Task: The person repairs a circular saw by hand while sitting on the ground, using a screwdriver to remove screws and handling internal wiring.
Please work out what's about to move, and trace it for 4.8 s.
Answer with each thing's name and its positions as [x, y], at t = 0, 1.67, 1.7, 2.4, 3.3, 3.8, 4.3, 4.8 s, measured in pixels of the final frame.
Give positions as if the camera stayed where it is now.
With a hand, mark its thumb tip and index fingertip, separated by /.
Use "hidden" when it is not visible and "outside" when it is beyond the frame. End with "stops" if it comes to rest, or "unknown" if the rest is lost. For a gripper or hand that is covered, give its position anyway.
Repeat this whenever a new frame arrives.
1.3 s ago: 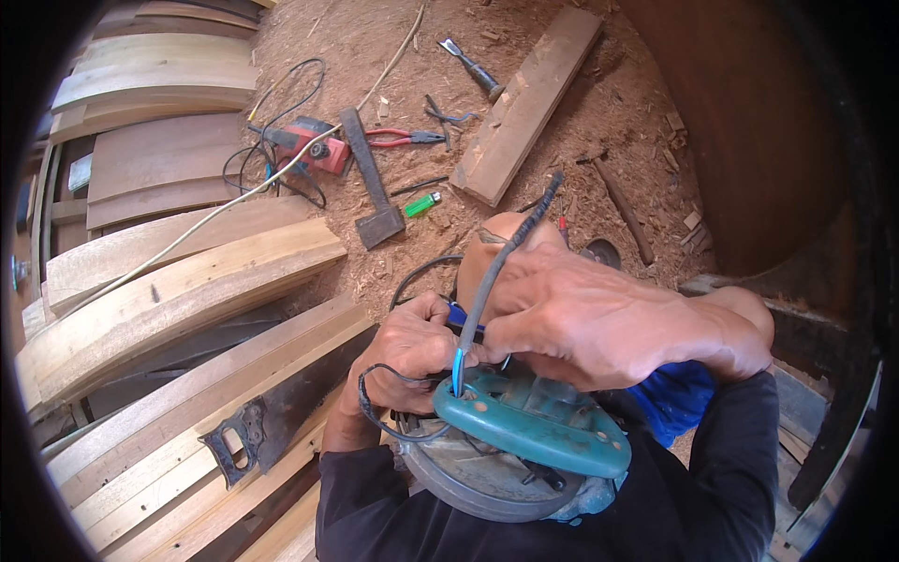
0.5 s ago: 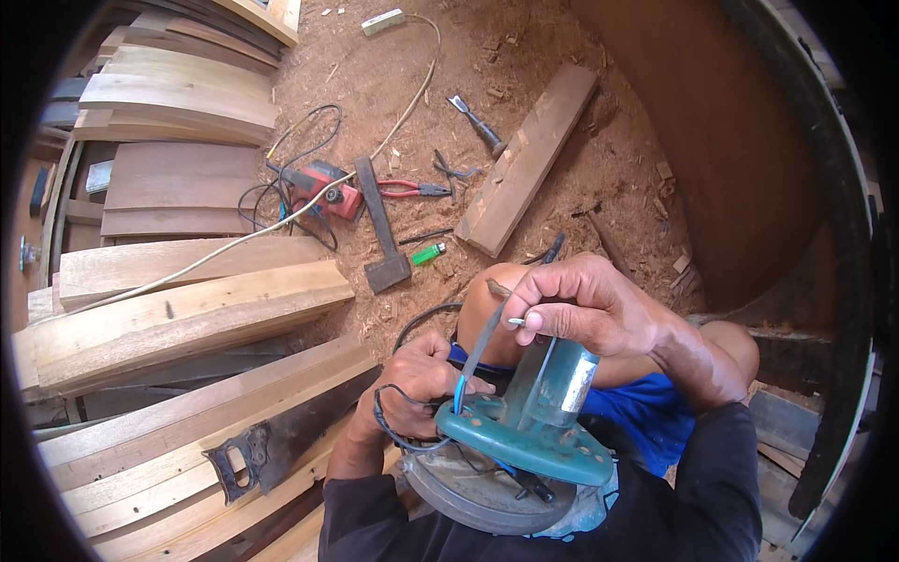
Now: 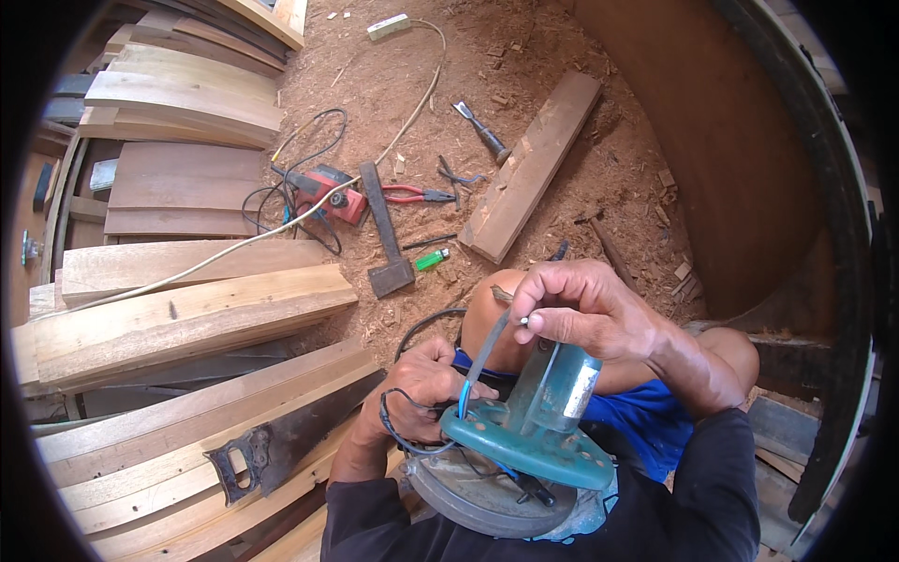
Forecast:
teal circular saw: [525, 443] [503, 424] [505, 423] [565, 411] [622, 401] [640, 410] [635, 409] [631, 419]
left hand: [477, 422]/[485, 402] [465, 424]/[448, 403] [467, 421]/[453, 398] [522, 402]/[530, 374] [626, 369]/[620, 333] [624, 364]/[642, 323] [610, 364]/[635, 330] [612, 363]/[637, 325]
right hand: [524, 328]/[518, 331] [620, 220]/[621, 219] [621, 221]/[622, 220] [626, 152]/[618, 143] [692, 393]/[708, 311] [682, 378]/[672, 354] [670, 374]/[663, 348] [651, 379]/[642, 349]

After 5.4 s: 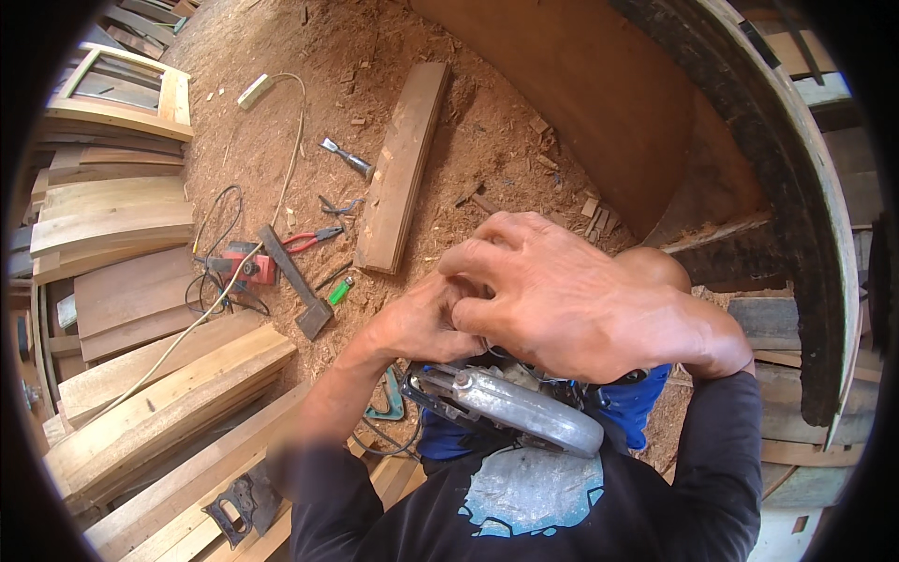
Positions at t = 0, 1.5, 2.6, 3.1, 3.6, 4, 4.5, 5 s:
teal circular saw: [513, 391] [514, 390] [518, 383] [519, 380] [520, 381] [517, 381] [518, 382] [528, 362]
left hand: [486, 344]/[505, 298] [497, 333]/[513, 283] [506, 339]/[522, 298] [510, 340]/[520, 309] [514, 334]/[526, 299] [506, 336]/[519, 305] [509, 331]/[525, 298] [504, 329]/[503, 302]
right hand: [512, 337]/[470, 311] [518, 338]/[483, 319] [551, 346]/[543, 327] [559, 348]/[529, 330] [558, 346]/[540, 326] [559, 351]/[539, 332] [555, 341]/[539, 297] [558, 299]/[552, 232]

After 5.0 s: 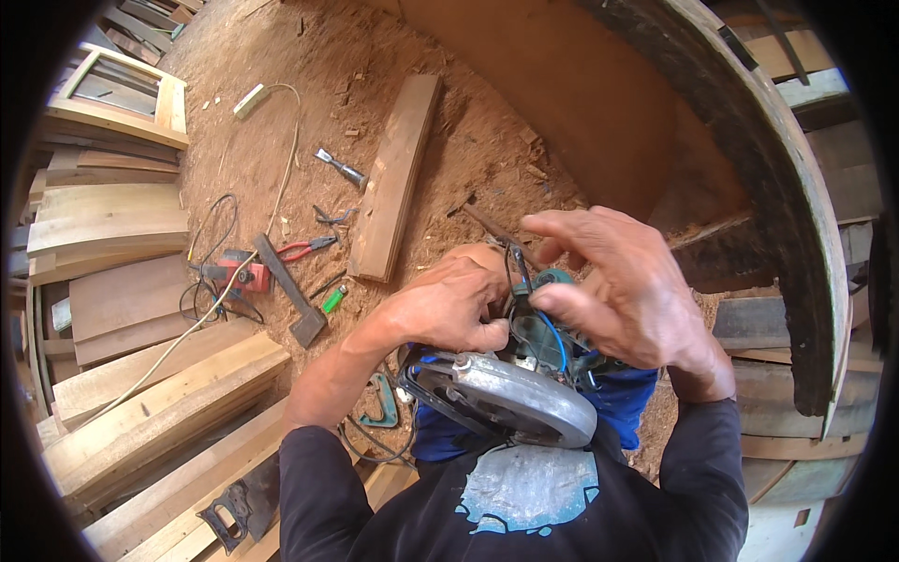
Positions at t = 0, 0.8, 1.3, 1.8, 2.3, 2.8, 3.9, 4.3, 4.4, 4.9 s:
teal circular saw: [520, 362] [521, 357] [525, 355] [521, 352] [516, 358] [512, 363] [547, 336] [547, 334] [548, 333] [539, 334]
left hand: [496, 330]/[495, 305] [495, 313]/[506, 273] [500, 311]/[507, 271] [507, 306]/[518, 275] [496, 308]/[507, 285] [460, 320]/[458, 297] [509, 296]/[498, 275] [508, 294]/[503, 265] [509, 293]/[506, 260] [505, 294]/[496, 258]
right hand: [547, 295]/[540, 233] [578, 324]/[580, 282] [578, 341]/[590, 306] [574, 339]/[586, 302] [596, 329]/[602, 279] [594, 361]/[575, 318] [599, 335]/[603, 315] [598, 328]/[594, 297] [599, 326]/[595, 299] [670, 465]/[621, 421]

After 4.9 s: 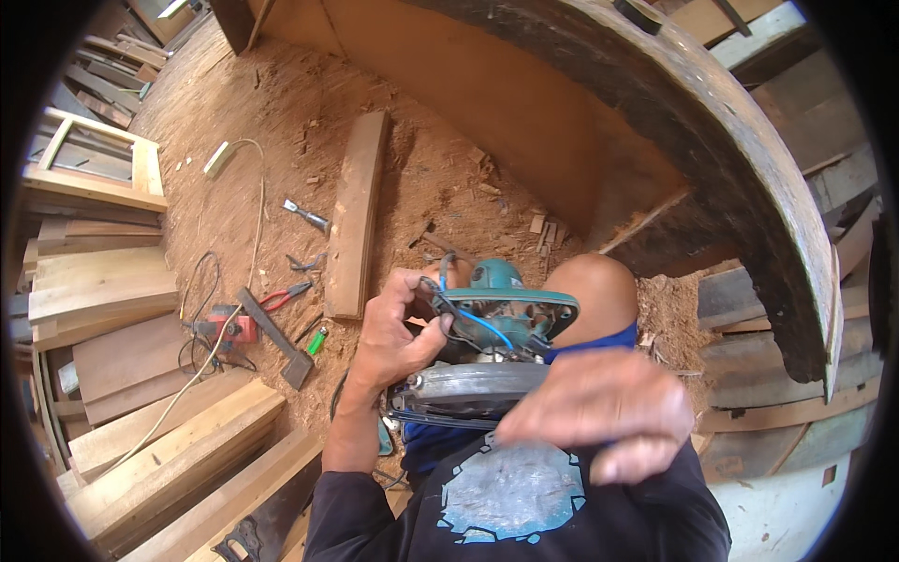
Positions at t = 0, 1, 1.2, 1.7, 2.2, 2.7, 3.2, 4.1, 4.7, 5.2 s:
left hand: [446, 319]/[431, 287] [443, 318]/[452, 276] [442, 319]/[455, 275] [436, 321]/[468, 278] [439, 320]/[468, 276] [446, 324]/[462, 277] [450, 323]/[463, 273] [457, 322]/[482, 280] [459, 319]/[483, 281] [457, 319]/[480, 291]
right hand: [590, 470]/[520, 430] [496, 342]/[496, 322] [499, 338]/[497, 317] [488, 326]/[442, 274] [513, 330]/[498, 287] [516, 338]/[509, 296] [517, 336]/[520, 303] [526, 336]/[520, 310] [534, 332]/[530, 306] [526, 331]/[528, 316]

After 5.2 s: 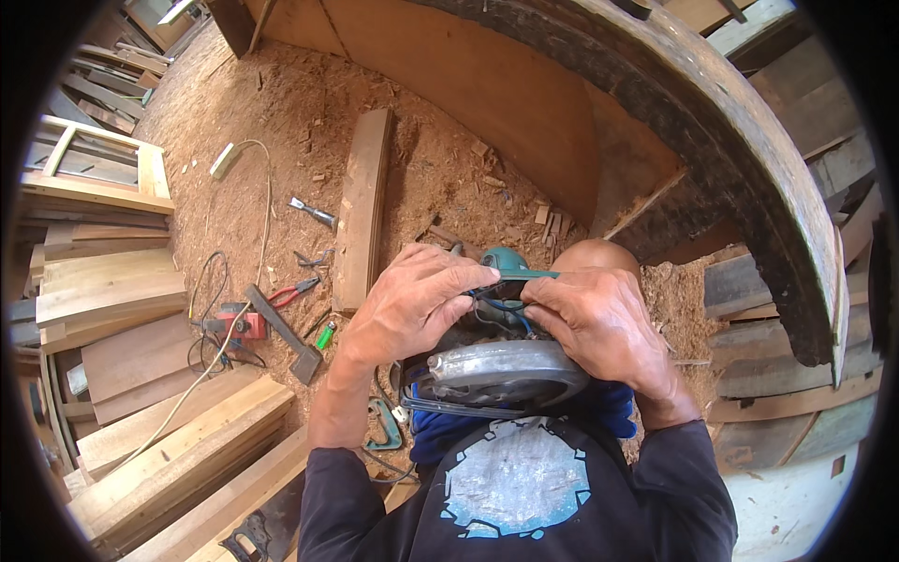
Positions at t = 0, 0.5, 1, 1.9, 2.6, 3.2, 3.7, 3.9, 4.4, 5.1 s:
left hand: [466, 304]/[489, 274] [479, 302]/[486, 271] [478, 303]/[487, 288] [480, 301]/[475, 276] [486, 296]/[488, 263] [488, 299]/[486, 274] [487, 299]/[484, 275] [484, 297]/[482, 276] [475, 296]/[478, 269] [473, 295]/[491, 261]
right hand: [535, 314]/[538, 300] [533, 309]/[541, 300] [536, 312]/[534, 296] [526, 324]/[534, 310] [541, 316]/[538, 313] [547, 307]/[539, 299] [567, 324]/[568, 300] [555, 321]/[560, 300] [558, 300]/[570, 283] [563, 329]/[569, 316]

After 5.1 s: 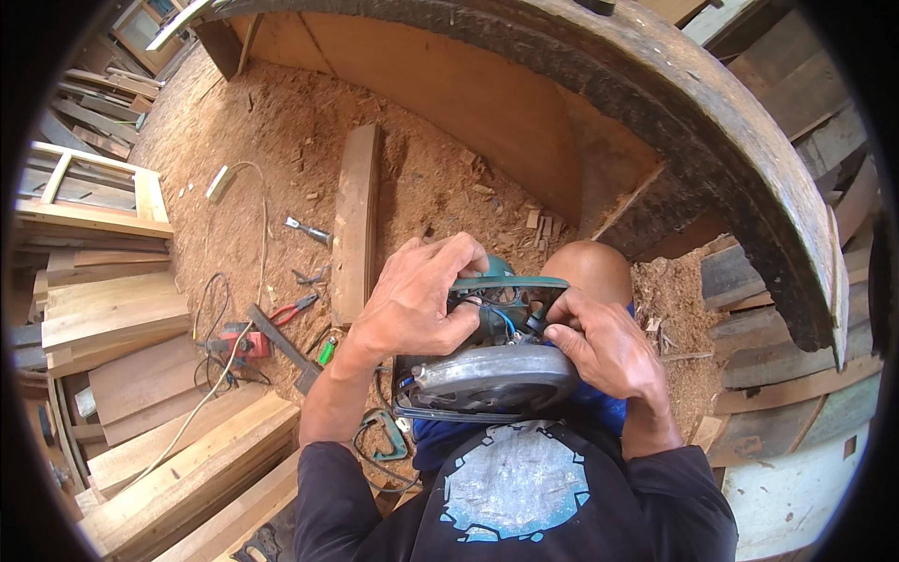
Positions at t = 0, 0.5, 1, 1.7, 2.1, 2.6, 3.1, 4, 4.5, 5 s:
teal circular saw: [492, 343] [494, 343] [494, 341] [498, 338] [470, 356] [456, 346] [463, 347] [466, 342] [458, 320] [449, 338]
left hand: [460, 304]/[474, 270] [464, 307]/[479, 296] [460, 318]/[473, 305] [491, 308]/[478, 269] [443, 349]/[439, 300] [416, 330]/[421, 282] [414, 320]/[417, 283] [409, 312]/[411, 283] [393, 295]/[399, 273] [400, 324]/[394, 281]
right hand: [551, 332]/[557, 319] [543, 332]/[555, 321] [542, 326]/[550, 313] [551, 310]/[554, 291] [520, 340]/[520, 321] [490, 322]/[487, 307] [518, 331]/[520, 314] [518, 276]/[505, 267] [496, 254]/[483, 238] [453, 317]/[442, 302]

